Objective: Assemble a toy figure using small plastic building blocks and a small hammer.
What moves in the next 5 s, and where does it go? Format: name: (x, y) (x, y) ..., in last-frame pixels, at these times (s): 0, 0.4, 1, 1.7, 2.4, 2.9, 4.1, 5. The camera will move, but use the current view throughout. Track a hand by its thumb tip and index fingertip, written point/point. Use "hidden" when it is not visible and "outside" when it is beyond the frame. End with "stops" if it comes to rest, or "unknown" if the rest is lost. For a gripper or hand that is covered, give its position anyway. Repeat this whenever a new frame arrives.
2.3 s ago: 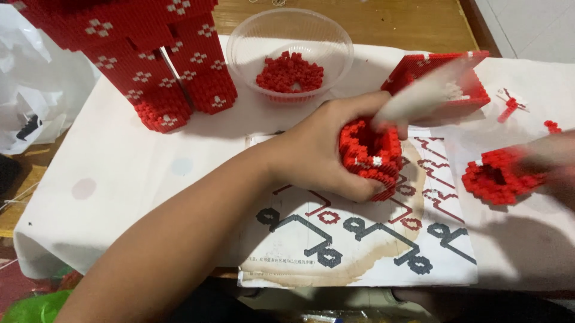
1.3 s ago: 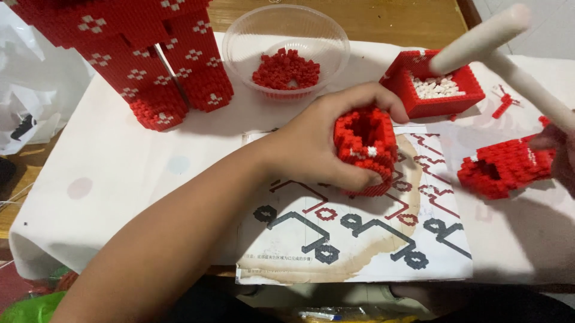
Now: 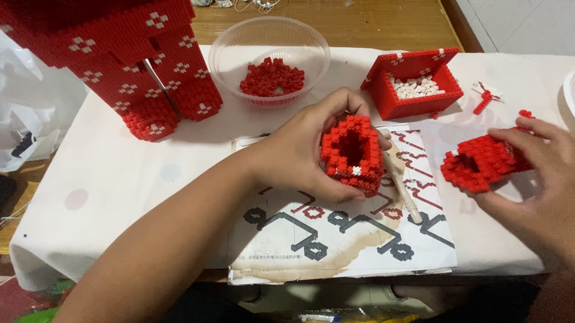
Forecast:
hollow red block piece with white accents: (352, 155) (363, 164) (373, 170) (375, 169) (382, 169) (375, 171) (359, 148) (340, 139)
hollow red block piece with white flower: (488, 160) (487, 159) (468, 163) (457, 170) (469, 163) (465, 173) (453, 154) (454, 154)
left hand: (358, 199)/(363, 129) (341, 194)/(390, 155) (340, 187)/(404, 153) (344, 186)/(419, 136) (344, 184)/(392, 150) (337, 182)/(388, 151) (382, 163)/(383, 138) (374, 157)/(346, 126)
right hand: (470, 186)/(496, 131) (478, 177)/(491, 122) (424, 201)/(480, 127) (413, 200)/(468, 132) (426, 188)/(504, 141) (415, 214)/(511, 152) (424, 156)/(469, 127) (383, 101)/(360, 91)

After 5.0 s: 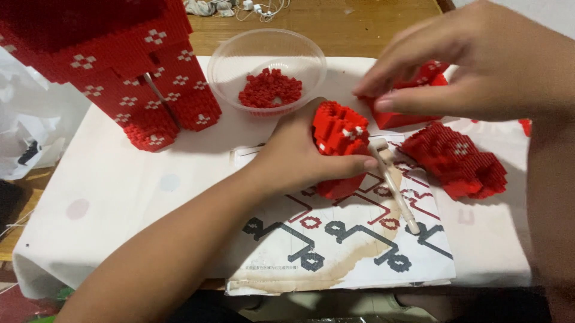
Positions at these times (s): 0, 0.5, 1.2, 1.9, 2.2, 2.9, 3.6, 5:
tiny white building block: hidden hidden hidden hidden hidden (403, 91) (342, 144) (346, 147)
left hand: (374, 164)/(347, 133) (379, 170)/(340, 126) (358, 196)/(349, 144) (360, 194)/(359, 138) (361, 194)/(357, 138) (365, 195)/(363, 138) (368, 187)/(358, 141) (368, 191)/(365, 128)
right hand: (382, 109)/(360, 99) (418, 93)/(414, 95) (412, 104)/(409, 111) (414, 94)/(403, 95) (408, 105)/(400, 110) (402, 98)/(385, 81) (345, 153)/(346, 147) (351, 146)/(364, 146)

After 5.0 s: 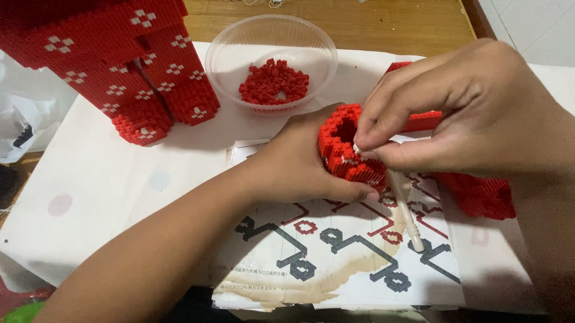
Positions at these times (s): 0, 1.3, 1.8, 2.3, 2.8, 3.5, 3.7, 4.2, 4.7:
tiny white building block: (357, 148) (355, 155) (358, 156) (361, 158) (361, 158) (362, 162) (362, 163) (361, 157) (360, 164)
left hand: (377, 198)/(378, 128) (373, 197)/(366, 144) (371, 199)/(360, 149) (372, 199)/(365, 143) (374, 199)/(363, 146) (372, 200)/(366, 145) (373, 202)/(361, 148) (375, 199)/(367, 146) (374, 203)/(367, 150)
right hand: (362, 148)/(378, 149) (363, 164)/(387, 160) (366, 165)/(391, 160) (372, 162)/(387, 161) (376, 162)/(389, 161) (373, 168)/(401, 163) (370, 166)/(407, 163) (372, 162)/(383, 164) (356, 167)/(373, 165)

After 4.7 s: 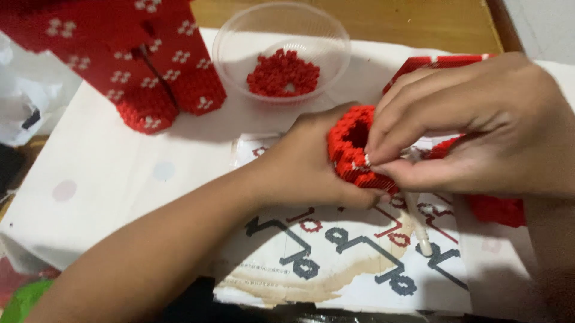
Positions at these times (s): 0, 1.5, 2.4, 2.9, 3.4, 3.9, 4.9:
tiny white building block: (367, 161) (366, 160) (369, 155) (373, 160) (374, 159) (378, 160) (382, 163)
left hand: (380, 201)/(375, 145) (377, 201)/(379, 144) (380, 197)/(385, 134) (382, 202)/(381, 145) (386, 202)/(379, 145) (385, 203)/(379, 143) (389, 202)/(378, 148)
right hand: (363, 164)/(381, 162) (364, 152)/(378, 154) (366, 153)/(383, 141) (374, 158)/(378, 144) (368, 159)/(380, 146) (373, 157)/(382, 150) (371, 164)/(394, 161)

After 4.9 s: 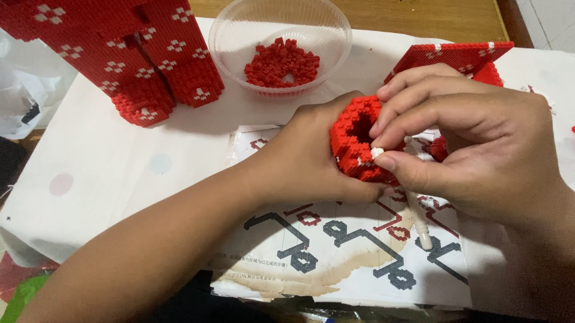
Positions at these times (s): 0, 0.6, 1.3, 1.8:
tiny white building block: (377, 153) (378, 139) hidden hidden
left hand: (384, 193)/(374, 139) (385, 184)/(388, 132) (371, 186)/(366, 145) (369, 187)/(367, 144)
right hand: (366, 155)/(389, 151) (378, 146)/(382, 124) (381, 149)/(381, 153) (378, 149)/(385, 155)

